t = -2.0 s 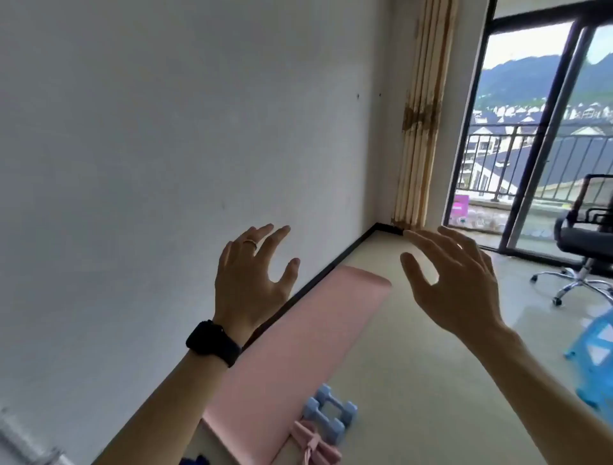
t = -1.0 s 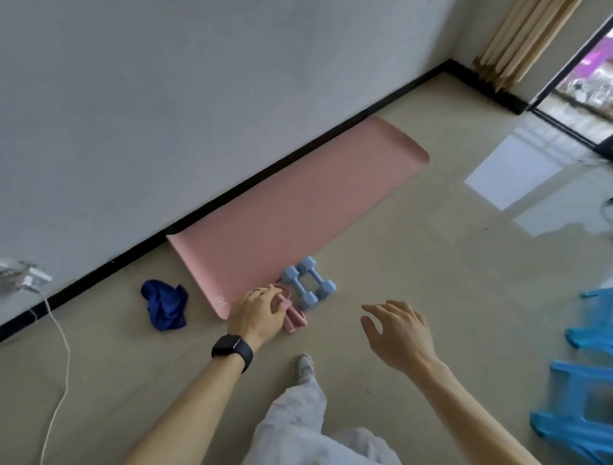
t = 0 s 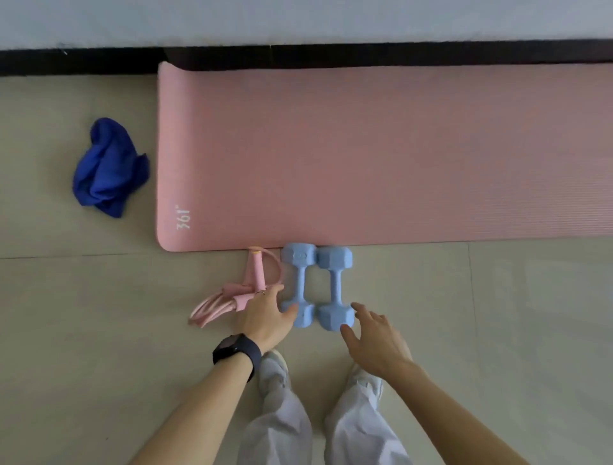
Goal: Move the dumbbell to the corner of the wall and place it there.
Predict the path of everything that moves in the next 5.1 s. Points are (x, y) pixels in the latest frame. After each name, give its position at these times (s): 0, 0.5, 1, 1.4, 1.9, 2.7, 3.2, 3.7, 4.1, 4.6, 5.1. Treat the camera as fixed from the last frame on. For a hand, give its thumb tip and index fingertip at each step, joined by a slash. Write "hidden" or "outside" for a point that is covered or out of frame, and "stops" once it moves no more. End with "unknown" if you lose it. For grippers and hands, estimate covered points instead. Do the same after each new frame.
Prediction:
light blue dumbbell: (300, 284) (299, 282) (305, 343) hidden hidden hidden hidden hidden hidden outside outside
light blue dumbbell: (335, 287) (336, 287) (377, 352) hidden hidden hidden hidden hidden hidden outside outside
left hand: (297, 303)/(284, 284) (304, 291)/(292, 271) (310, 350)/(297, 311) unknown
right hand: (346, 322)/(352, 302) (330, 293)/(342, 273) (373, 360)/(379, 328) unknown

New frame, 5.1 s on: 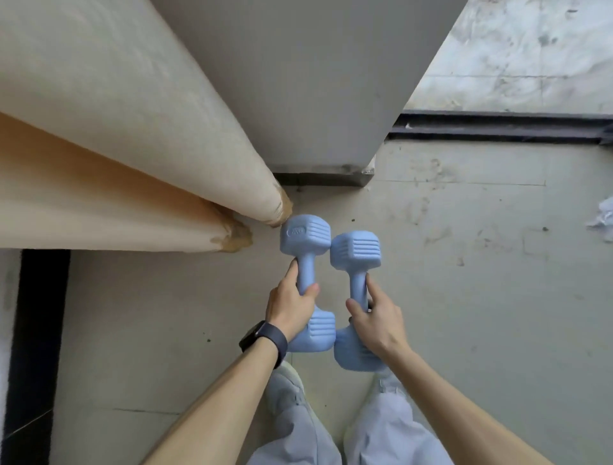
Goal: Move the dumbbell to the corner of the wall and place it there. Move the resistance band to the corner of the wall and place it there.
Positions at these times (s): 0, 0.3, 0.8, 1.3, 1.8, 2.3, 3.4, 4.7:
light blue dumbbell: (306, 281) (302, 238) (297, 229) (298, 234) stops
light blue dumbbell: (358, 297) (346, 244) (340, 230) stops
left hand: (314, 284)/(310, 262) (309, 241)/(295, 218) (307, 248)/(295, 224) unknown
right hand: (350, 300)/(353, 281) (339, 246)/(347, 227) (332, 248)/(346, 228) unknown

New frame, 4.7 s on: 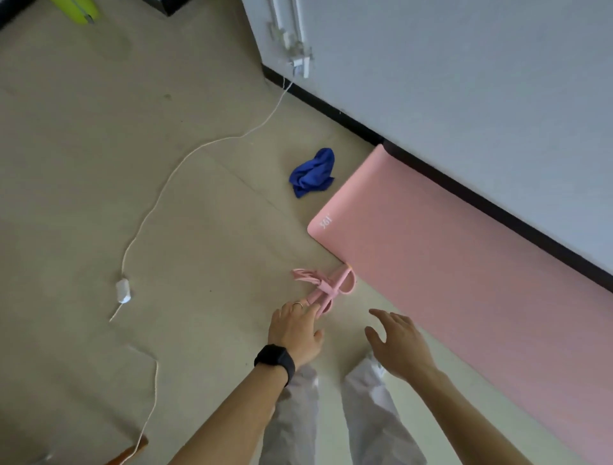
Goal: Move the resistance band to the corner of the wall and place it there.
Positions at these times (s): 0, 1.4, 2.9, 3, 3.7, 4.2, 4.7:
left hand: (322, 329)/(318, 305) (333, 286)/(329, 278) unknown
right hand: (368, 324)/(371, 306) (345, 298)/(347, 300) unknown

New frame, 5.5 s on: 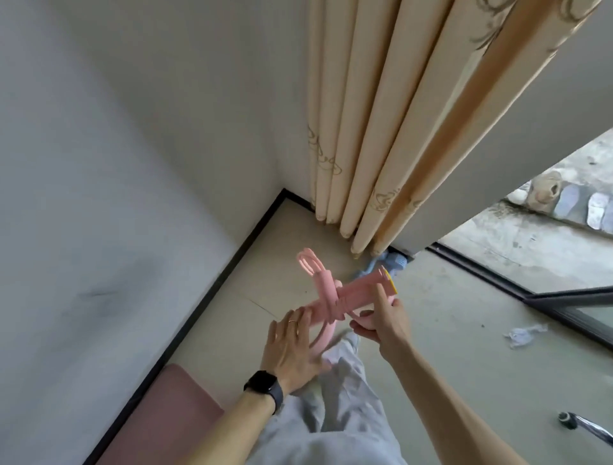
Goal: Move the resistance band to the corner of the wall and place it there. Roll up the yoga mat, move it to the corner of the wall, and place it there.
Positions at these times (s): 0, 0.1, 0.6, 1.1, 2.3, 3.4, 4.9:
pink pedal resistance band: (332, 300) (331, 291) (317, 263) (321, 262) (328, 260) (331, 238) hidden
left hand: (332, 357)/(306, 304) (319, 357)/(306, 302) (281, 300)/(296, 272) (300, 264)/(308, 261) (306, 263)/(305, 257) (303, 256)/(305, 249) outside
right hand: (368, 289)/(363, 297) (366, 281)/(359, 290) (344, 263)/(342, 269) (338, 270)/(336, 272) (330, 276)/(340, 273) (329, 271)/(336, 263) outside

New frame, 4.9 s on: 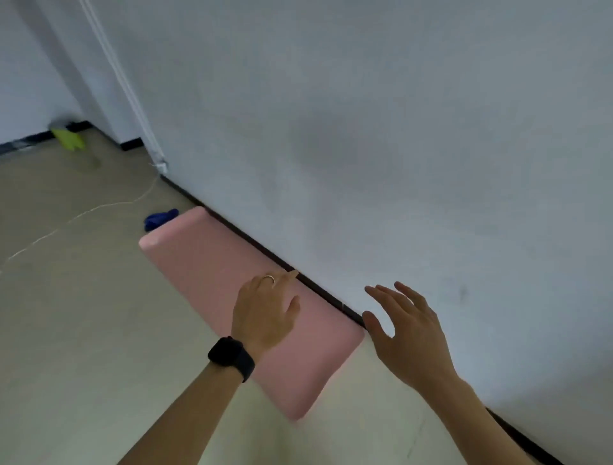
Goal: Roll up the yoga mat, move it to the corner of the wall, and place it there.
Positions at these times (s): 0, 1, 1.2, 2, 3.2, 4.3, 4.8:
pink yoga mat: (244, 297) (244, 297) (244, 297) (244, 297) (244, 297) (191, 235) (191, 237)
left hand: (295, 296)/(291, 272) outside outside (89, 190)/(97, 184) (161, 221)/(161, 218) (174, 234)/(174, 229) (177, 230)/(176, 229)
right hand: (370, 313)/(368, 291) (40, 260)/(50, 247) (30, 236)/(40, 228) (109, 196)/(118, 190) (172, 226)/(176, 221) (178, 222)/(185, 227) (185, 227)/(194, 228)

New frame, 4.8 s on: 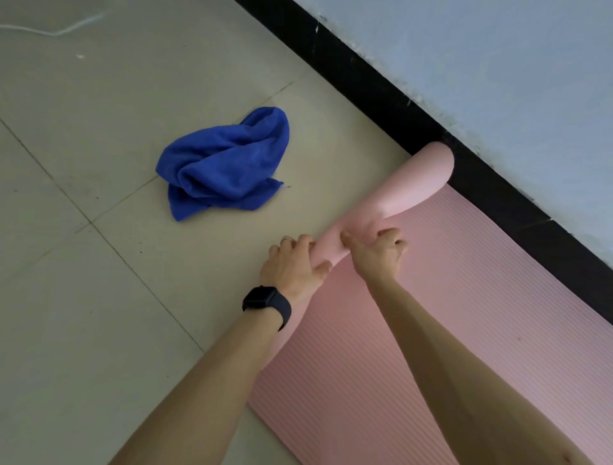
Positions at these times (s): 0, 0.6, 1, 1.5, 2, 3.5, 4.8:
pink yoga mat: (417, 321) (466, 385) (492, 424) outside outside outside outside
left hand: (326, 261)/(310, 240) (369, 315)/(351, 273) (382, 339)/(368, 295) (453, 431)/(451, 380) outside/(506, 439) outside outside
right hand: (345, 235)/(372, 234) (401, 284)/(400, 260) (429, 327)/(416, 293) (473, 371)/(460, 333) (546, 416)/(537, 373) outside outside

